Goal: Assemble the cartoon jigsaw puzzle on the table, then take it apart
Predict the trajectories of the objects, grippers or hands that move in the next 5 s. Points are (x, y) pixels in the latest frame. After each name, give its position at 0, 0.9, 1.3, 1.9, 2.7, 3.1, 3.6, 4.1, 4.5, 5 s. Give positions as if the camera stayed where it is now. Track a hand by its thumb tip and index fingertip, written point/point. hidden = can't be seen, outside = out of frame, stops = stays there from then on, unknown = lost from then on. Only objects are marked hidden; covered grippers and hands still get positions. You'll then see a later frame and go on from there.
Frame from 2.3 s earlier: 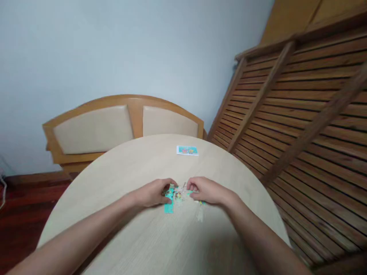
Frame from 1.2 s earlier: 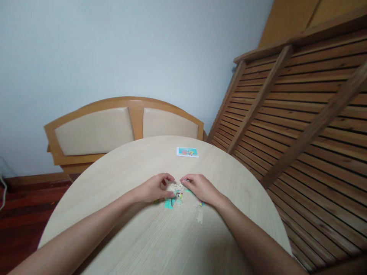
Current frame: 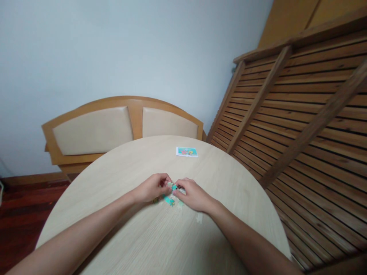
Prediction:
pile of cartoon jigsaw pieces: (174, 195) (180, 199) (180, 199) (180, 199) (180, 199) (180, 199) (180, 199) (180, 199) (183, 195) (181, 195)
turquoise jigsaw section: hidden (167, 199) (168, 197) (169, 197) (173, 188) (174, 187) (174, 188) (170, 189) hidden hidden
left hand: (174, 190)/(170, 188) (163, 201)/(163, 199) (161, 198)/(164, 198) (164, 197)/(167, 197) (176, 190)/(172, 189) (176, 188)/(172, 190) (175, 191)/(171, 190) (166, 185)/(165, 188) (175, 193)/(178, 186) (174, 189)/(176, 189)
right hand: (173, 192)/(174, 193) (183, 184)/(180, 184) (182, 183)/(181, 182) (178, 185)/(179, 183) (175, 188)/(180, 184) (173, 186)/(176, 185) (175, 181)/(176, 182) (190, 191)/(187, 183) (192, 183)/(187, 180) (187, 188)/(187, 184)

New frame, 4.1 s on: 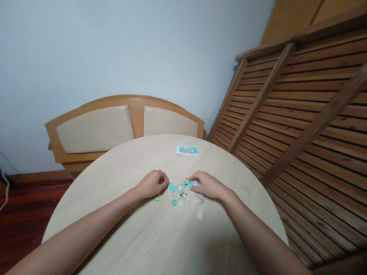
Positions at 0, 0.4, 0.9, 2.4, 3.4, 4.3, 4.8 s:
left hand: (168, 183)/(166, 186) (176, 190)/(179, 183) (175, 186)/(177, 186) (181, 186)/(180, 185) (181, 183)/(178, 189) (182, 202)/(186, 189) (188, 199)/(187, 201)
right hand: (191, 189)/(188, 180) (193, 181)/(188, 178) (188, 186)/(188, 182) (183, 180)/(182, 185) (181, 183)/(180, 186) (205, 218)/(196, 209) (189, 199)/(189, 202)

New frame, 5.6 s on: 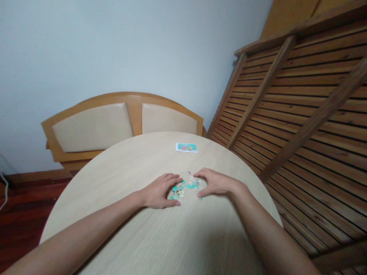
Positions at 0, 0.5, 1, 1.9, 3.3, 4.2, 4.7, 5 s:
pile of cartoon jigsaw pieces: (186, 187) (183, 185) (170, 186) (162, 178) (177, 178) (166, 183) (151, 166) (156, 169)
left hand: (180, 205)/(184, 181) (176, 180)/(177, 182) (169, 164)/(170, 166) (155, 155)/(164, 161) (173, 180)/(175, 174) (165, 165)/(170, 161) (146, 153)/(151, 153) (154, 157)/(158, 155)
right hand: (198, 197)/(192, 177) (191, 182)/(190, 179) (168, 190)/(165, 183) (163, 178)/(164, 177) (178, 174)/(181, 177) (157, 194)/(160, 175) (147, 169)/(146, 167) (155, 163)/(153, 160)

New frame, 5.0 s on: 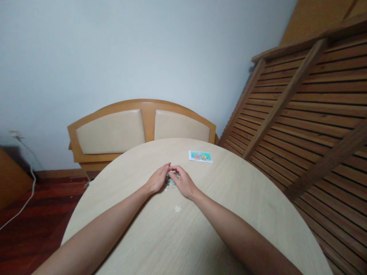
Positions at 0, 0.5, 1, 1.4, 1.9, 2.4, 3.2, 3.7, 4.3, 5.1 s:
pile of cartoon jigsaw pieces: (171, 181) (173, 182) (158, 172) (166, 171) (160, 173) (160, 173) (160, 173) (167, 171) (198, 194) (197, 196)
left hand: (168, 166)/(171, 164) (170, 166)/(173, 165) (155, 156)/(161, 157) (168, 166)/(168, 161) (193, 187)/(196, 178) (194, 189)/(195, 180) (182, 174)/(180, 166) (172, 169)/(169, 165) (200, 197)/(203, 188) (188, 190)/(192, 186)
right hand: (170, 174)/(168, 170) (167, 213)/(177, 179) (152, 179)/(156, 166) (167, 171)/(166, 164) (200, 189)/(203, 176) stops

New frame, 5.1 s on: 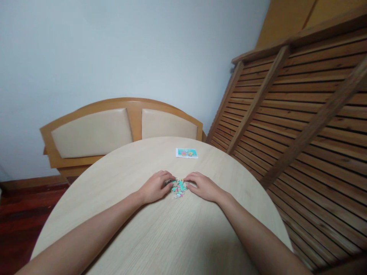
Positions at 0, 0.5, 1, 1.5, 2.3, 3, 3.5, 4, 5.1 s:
left hand: (173, 184)/(176, 180) (175, 185)/(176, 185) (175, 184)/(175, 184) (176, 183)/(176, 184) (176, 183)/(176, 183) (176, 184)/(177, 182) (172, 180)/(174, 180) (161, 172)/(163, 173) (176, 186)/(181, 182)
right hand: (186, 185)/(182, 182) (190, 185)/(185, 184) (195, 177)/(190, 175) (194, 177)/(190, 175) (194, 174)/(193, 176) (178, 183)/(179, 185) (193, 175)/(192, 176) (190, 179)/(189, 180) (189, 183)/(186, 182)

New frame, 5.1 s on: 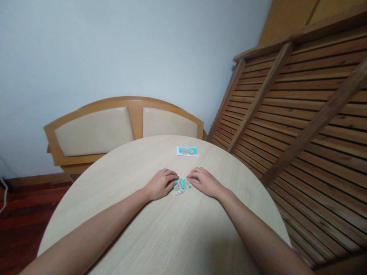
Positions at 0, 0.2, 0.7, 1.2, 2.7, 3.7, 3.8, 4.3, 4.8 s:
left hand: (177, 183)/(181, 179) (177, 183)/(182, 181) (177, 183)/(182, 185) (177, 184)/(182, 185) (179, 186)/(183, 188) (175, 181)/(178, 179) (175, 179)/(176, 176) (166, 171)/(168, 167) (160, 173)/(165, 168)
right hand: (190, 181)/(186, 179) (191, 180)/(189, 181) (195, 182)/(190, 178) (192, 182)/(191, 180) (190, 186)/(190, 184) (206, 176)/(204, 178) (203, 175)/(202, 177) (184, 188)/(181, 188) (192, 175)/(188, 174)

